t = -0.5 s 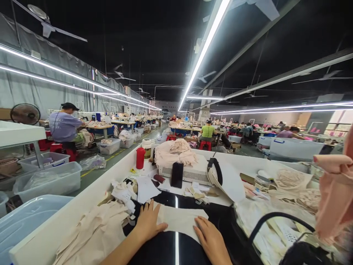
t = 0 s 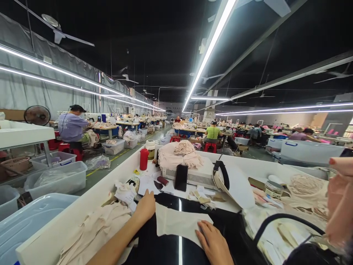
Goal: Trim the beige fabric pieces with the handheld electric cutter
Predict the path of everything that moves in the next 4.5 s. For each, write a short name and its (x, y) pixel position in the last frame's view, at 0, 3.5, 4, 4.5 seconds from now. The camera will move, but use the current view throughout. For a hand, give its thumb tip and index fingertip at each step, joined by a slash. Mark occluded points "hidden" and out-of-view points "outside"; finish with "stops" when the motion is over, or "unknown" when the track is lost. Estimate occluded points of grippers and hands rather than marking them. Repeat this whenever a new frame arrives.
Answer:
left hand: (158, 202)/(155, 193) outside outside outside

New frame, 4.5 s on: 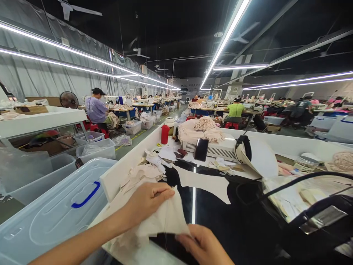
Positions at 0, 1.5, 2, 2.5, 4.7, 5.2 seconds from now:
large beige fabric piece: (163, 217) (177, 225) (183, 219) (186, 221) (181, 227) (181, 227)
black handheld electric cutter: (317, 225) (317, 225) (317, 225) (317, 225) (269, 240) (264, 238)
left hand: (173, 190)/(161, 203) (190, 256)/(194, 256) (193, 249)/(198, 242) (197, 253)/(206, 247) unknown
right hand: (176, 234)/(185, 255) (196, 208)/(194, 217) unknown

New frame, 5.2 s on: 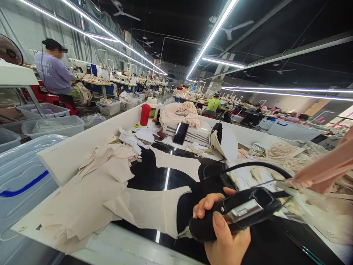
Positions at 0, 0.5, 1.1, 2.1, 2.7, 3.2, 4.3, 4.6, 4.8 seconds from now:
large beige fabric piece: (150, 208) (150, 208) (147, 203) (146, 203) (146, 203) (144, 203) (144, 203) (144, 207) (138, 206)
black handheld electric cutter: (236, 213) (236, 214) (237, 215) (236, 213) (235, 211) (234, 211) (246, 210) (257, 196) (244, 185)
right hand: (215, 207)/(225, 193) (214, 208)/(225, 195) (215, 209)/(226, 196) (215, 208)/(226, 195) (213, 204)/(225, 193) (212, 203)/(225, 193) (220, 200)/(233, 191) (233, 184)/(247, 180) (226, 176)/(239, 171)

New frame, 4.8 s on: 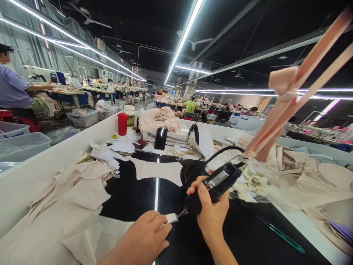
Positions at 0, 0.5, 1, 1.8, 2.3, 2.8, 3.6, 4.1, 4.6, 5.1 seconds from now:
black handheld electric cutter: (214, 186) (210, 183) (209, 180) (206, 178) (205, 177) (205, 179) (209, 183) (211, 182) (217, 189) (216, 190)
left hand: (165, 241)/(168, 234) (165, 238)/(171, 219) (165, 237)/(171, 218) (165, 239)/(170, 215) (166, 238)/(170, 215) (166, 238)/(170, 215) (172, 232)/(172, 215) (172, 231)/(168, 220) (164, 224)/(165, 225) (164, 244)/(169, 226)
right hand: (199, 180)/(211, 172) (194, 177)/(205, 170) (192, 177)/(202, 172) (191, 175)/(200, 171) (190, 174)/(200, 171) (189, 175)/(199, 170) (193, 177)/(204, 172) (193, 178)/(203, 175) (198, 183)/(210, 180) (199, 182)/(212, 178)

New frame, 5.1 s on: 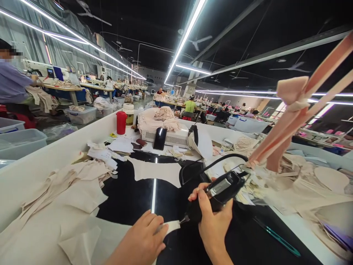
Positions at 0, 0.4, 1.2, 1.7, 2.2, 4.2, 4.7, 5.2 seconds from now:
large beige fabric piece: (109, 238) (110, 237) (110, 237) (109, 238) (108, 236) hidden (122, 238) (122, 243)
black handheld electric cutter: (217, 194) (210, 193) (211, 192) (210, 198) (214, 198) hidden (215, 208) (213, 209)
right hand: (199, 185)/(212, 181) (194, 186)/(207, 180) (194, 184)/(206, 179) (192, 191)/(203, 184) (199, 190)/(210, 184) unknown

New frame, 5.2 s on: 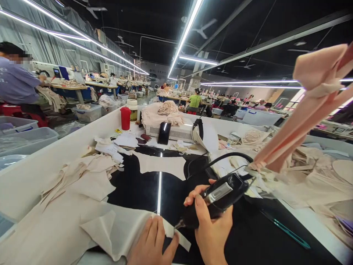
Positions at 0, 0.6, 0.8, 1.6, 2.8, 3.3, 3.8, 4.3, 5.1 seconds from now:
black handheld electric cutter: (216, 199) (215, 199) (216, 201) (214, 198) (205, 200) (209, 208) (209, 201) (201, 196) (198, 195)
left hand: (174, 242)/(173, 232) (172, 253)/(174, 232) (176, 264)/(173, 231) (166, 238)/(172, 236) (164, 253)/(172, 242) (163, 251)/(162, 239) outside/(162, 242) (153, 243)/(159, 240) (159, 261)/(162, 241)
right hand: (196, 191)/(209, 184) (195, 190)/(209, 185) (196, 192)/(210, 187) (193, 189)/(208, 184) (186, 190)/(200, 184) (187, 199)/(201, 191) (186, 194)/(200, 187) (180, 189)/(193, 183) (180, 187)/(194, 181)

